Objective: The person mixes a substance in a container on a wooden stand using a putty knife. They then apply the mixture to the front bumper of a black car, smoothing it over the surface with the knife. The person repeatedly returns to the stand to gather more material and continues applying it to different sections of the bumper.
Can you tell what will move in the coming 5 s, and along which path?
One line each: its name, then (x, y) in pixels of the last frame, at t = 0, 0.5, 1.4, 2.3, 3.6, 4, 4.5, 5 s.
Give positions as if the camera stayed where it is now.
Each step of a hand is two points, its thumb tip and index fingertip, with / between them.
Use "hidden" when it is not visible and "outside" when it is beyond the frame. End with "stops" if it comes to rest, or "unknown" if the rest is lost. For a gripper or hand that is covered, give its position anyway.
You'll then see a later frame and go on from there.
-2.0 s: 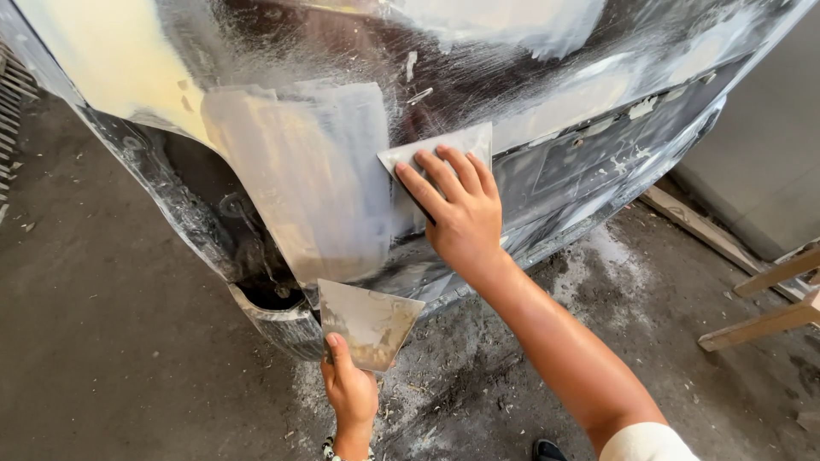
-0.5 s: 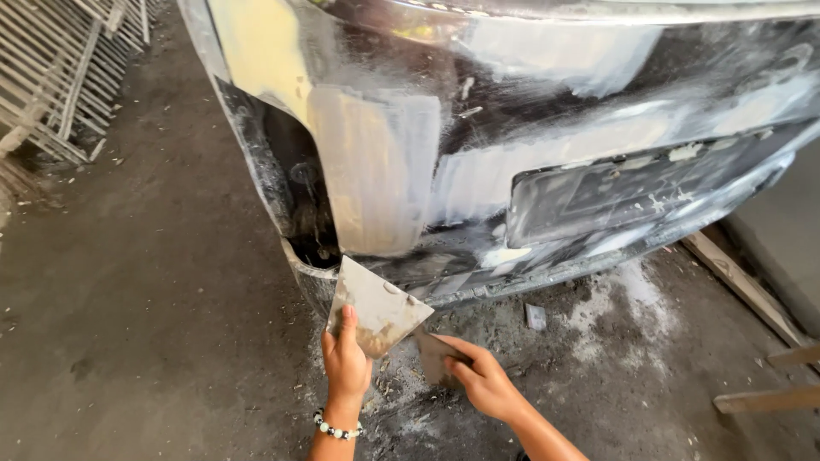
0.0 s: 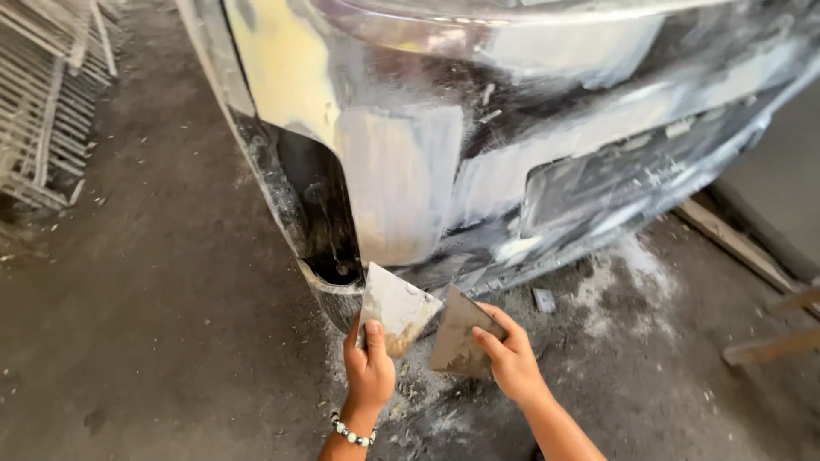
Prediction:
metal putty spreader: (397, 310) (408, 306) (370, 328) (372, 306) (354, 325) (356, 317) (371, 304) (373, 311)
metal putty spreader: (463, 338) (441, 332) (423, 144) (440, 191) (438, 221) (466, 133) (466, 138) (452, 227)
left hand: (373, 323)/(386, 331) (405, 322)/(409, 296) (344, 328)/(363, 324) (342, 297)/(364, 303) (321, 320)/(336, 341) (320, 310)/(346, 308) (336, 297)/(359, 306) (338, 304)/(353, 330)
right hand: (475, 329)/(468, 310) (451, 327)/(445, 309) (426, 170)/(399, 138) (429, 216)/(408, 186) (435, 240)/(417, 223) (461, 152)/(439, 127) (459, 164)/(433, 133) (451, 252)/(426, 224)

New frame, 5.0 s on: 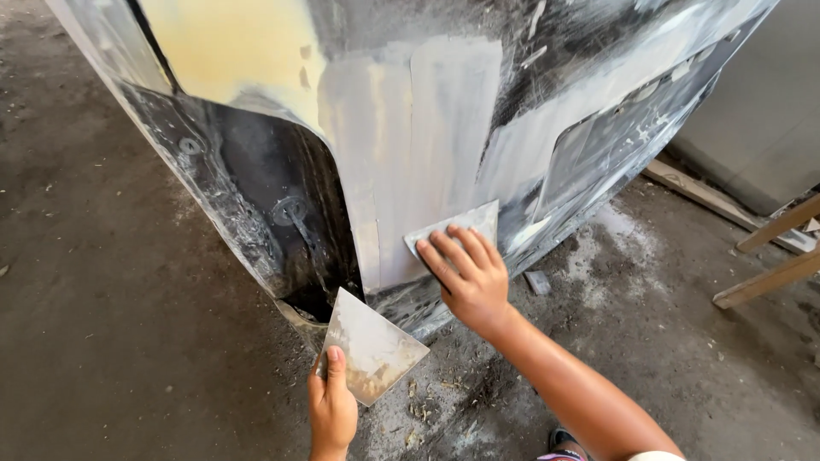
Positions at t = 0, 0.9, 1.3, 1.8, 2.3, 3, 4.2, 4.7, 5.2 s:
metal putty spreader: (373, 347) (359, 350) (357, 352) (371, 351) (369, 350) (354, 356) stops
metal putty spreader: (451, 237) (438, 119) (430, 120) (454, 216) (435, 279) (451, 297) (446, 172) (440, 234) (428, 294)
left hand: (330, 350)/(353, 374) (316, 354)/(348, 352) (313, 358)/(343, 354) (331, 352)/(358, 349) (329, 353)/(359, 350) (307, 360)/(340, 342) (308, 350)/(339, 339) stops
right hand: (452, 264)/(421, 239) (439, 158)/(396, 122) (428, 160)/(379, 122) (445, 247)/(415, 217) (431, 307)/(407, 284) (447, 303)/(432, 274) (436, 209)/(401, 174) (432, 267)/(406, 239) (432, 326)/(406, 298)

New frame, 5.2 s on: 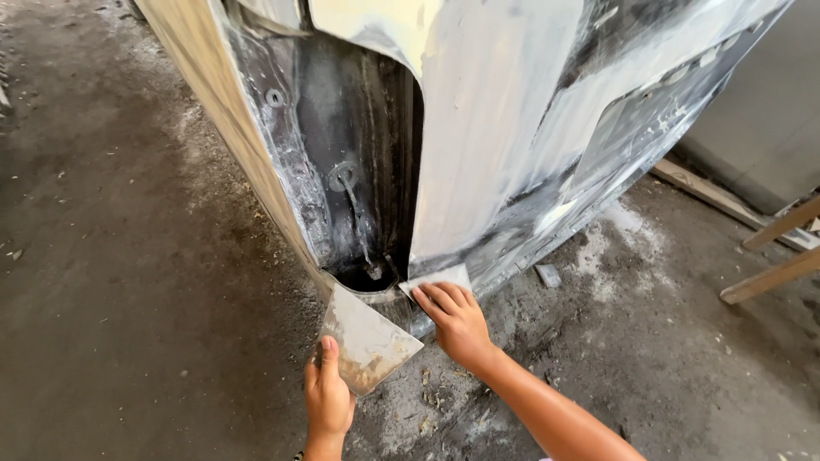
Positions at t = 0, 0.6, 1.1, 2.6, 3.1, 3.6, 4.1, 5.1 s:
metal putty spreader: (366, 339) (367, 333) (357, 343) (351, 355) (348, 359) (360, 347) (358, 342) (353, 355)
metal putty spreader: (436, 284) (422, 361) (473, 293) (438, 227) (428, 272) (433, 342) (465, 324) (510, 101)
left hand: (323, 340)/(347, 326) (323, 347)/(347, 361) (308, 344)/(338, 332) (299, 356)/(328, 336) (299, 361)/(329, 344) (317, 345)/(345, 328) (310, 344)/(337, 331) (301, 357)/(331, 341)
right hand: (439, 316)/(414, 288) (436, 373)/(420, 340) (497, 314)/(482, 278) (430, 253)/(404, 225) (424, 296)/(401, 272) (448, 338)/(438, 310) (486, 336)/(462, 309) (525, 149)/(519, 101)

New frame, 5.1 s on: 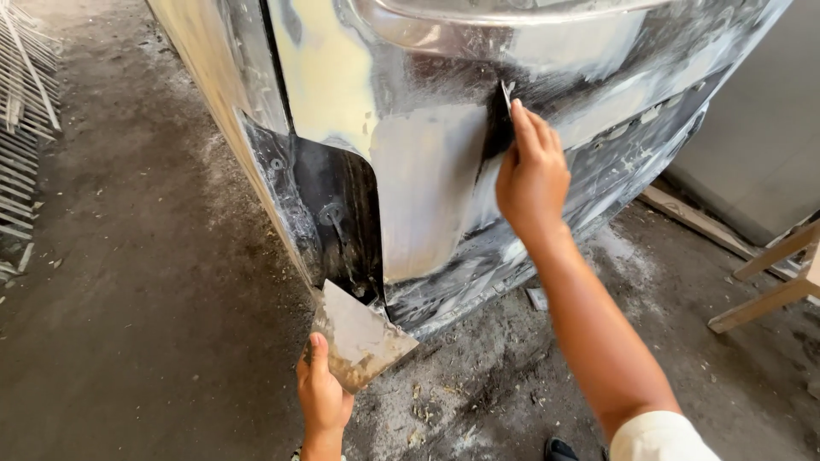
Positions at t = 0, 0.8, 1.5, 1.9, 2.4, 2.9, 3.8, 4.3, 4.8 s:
metal putty spreader: (360, 337) (335, 345) (352, 337) (363, 337) (387, 334) (488, 356) (655, 345) (626, 257) (649, 243)
metal putty spreader: (507, 102) (412, 156) (463, 199) (515, 113) (484, 296) (494, 297) (709, 424) (679, 272) (700, 268)
left hand: (313, 336)/(340, 324) (286, 346)/(311, 332) (306, 334)/(331, 320) (315, 337)/(340, 322) (343, 323)/(373, 313) (459, 319)/(474, 325) (625, 311)/(635, 316) (597, 240)/(598, 241) (633, 248)/(634, 252)
right hand: (522, 146)/(515, 102) (403, 194)/(365, 163) (465, 229)/(435, 201) (516, 146)/(494, 109) (496, 289)/(497, 274) (500, 284)/(481, 297) (698, 343)/(639, 332) (701, 258)/(702, 267) (721, 252)/(701, 238)

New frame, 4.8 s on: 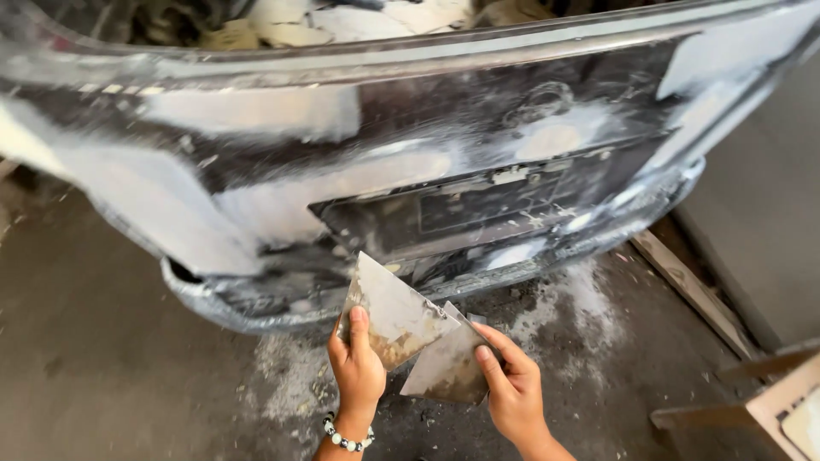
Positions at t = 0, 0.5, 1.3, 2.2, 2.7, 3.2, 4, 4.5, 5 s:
metal putty spreader: (392, 314) (442, 383) outside outside outside (802, 405) (763, 382) stops
metal putty spreader: (448, 360) (525, 425) outside outside outside outside (791, 421) (779, 426) (794, 428)
left hand: (355, 312)/(376, 318) (401, 390)/(421, 384) (716, 448)/(725, 439) outside outside (813, 402)/(809, 400) (769, 389)/(759, 388) (767, 383)/(757, 380) (765, 382)/(752, 377)
right hand: (480, 351)/(475, 327) (551, 408)/(541, 388) outside outside outside outside (801, 414)/(799, 416) (794, 424)/(782, 427) (808, 424)/(793, 426)

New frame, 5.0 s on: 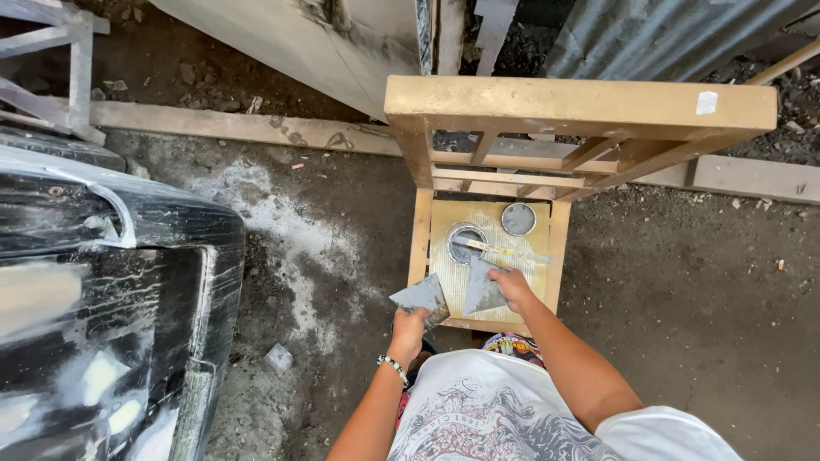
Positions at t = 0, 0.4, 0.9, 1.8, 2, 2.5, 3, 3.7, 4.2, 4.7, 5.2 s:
metal putty spreader: (424, 300) (423, 302) (425, 300) (433, 314) (463, 327) (471, 298) (480, 309) (475, 299) (456, 286) stops
metal putty spreader: (484, 286) (472, 292) (432, 293) (492, 247) (467, 250) (490, 315) (495, 257) (490, 307) (505, 300) (467, 265) (479, 256)
left hand: (426, 309)/(422, 301) (425, 311)/(423, 304) (436, 309)/(439, 291) (412, 309)/(425, 299) (458, 290)/(469, 307) (469, 264)/(484, 283) (492, 281)/(494, 305) (477, 270)/(477, 302) (440, 262)/(444, 283) (462, 279)/(458, 278) (444, 288)/(437, 290)
right hand: (488, 275)/(486, 275) (478, 284)/(482, 269) (445, 318)/(431, 297) (494, 218)/(483, 224) (476, 217)/(461, 245) (489, 273)/(478, 290) (507, 230)/(498, 242) (494, 264)/(479, 281) (511, 283)/(516, 283) (476, 290)/(472, 269) (484, 267)/(483, 257)

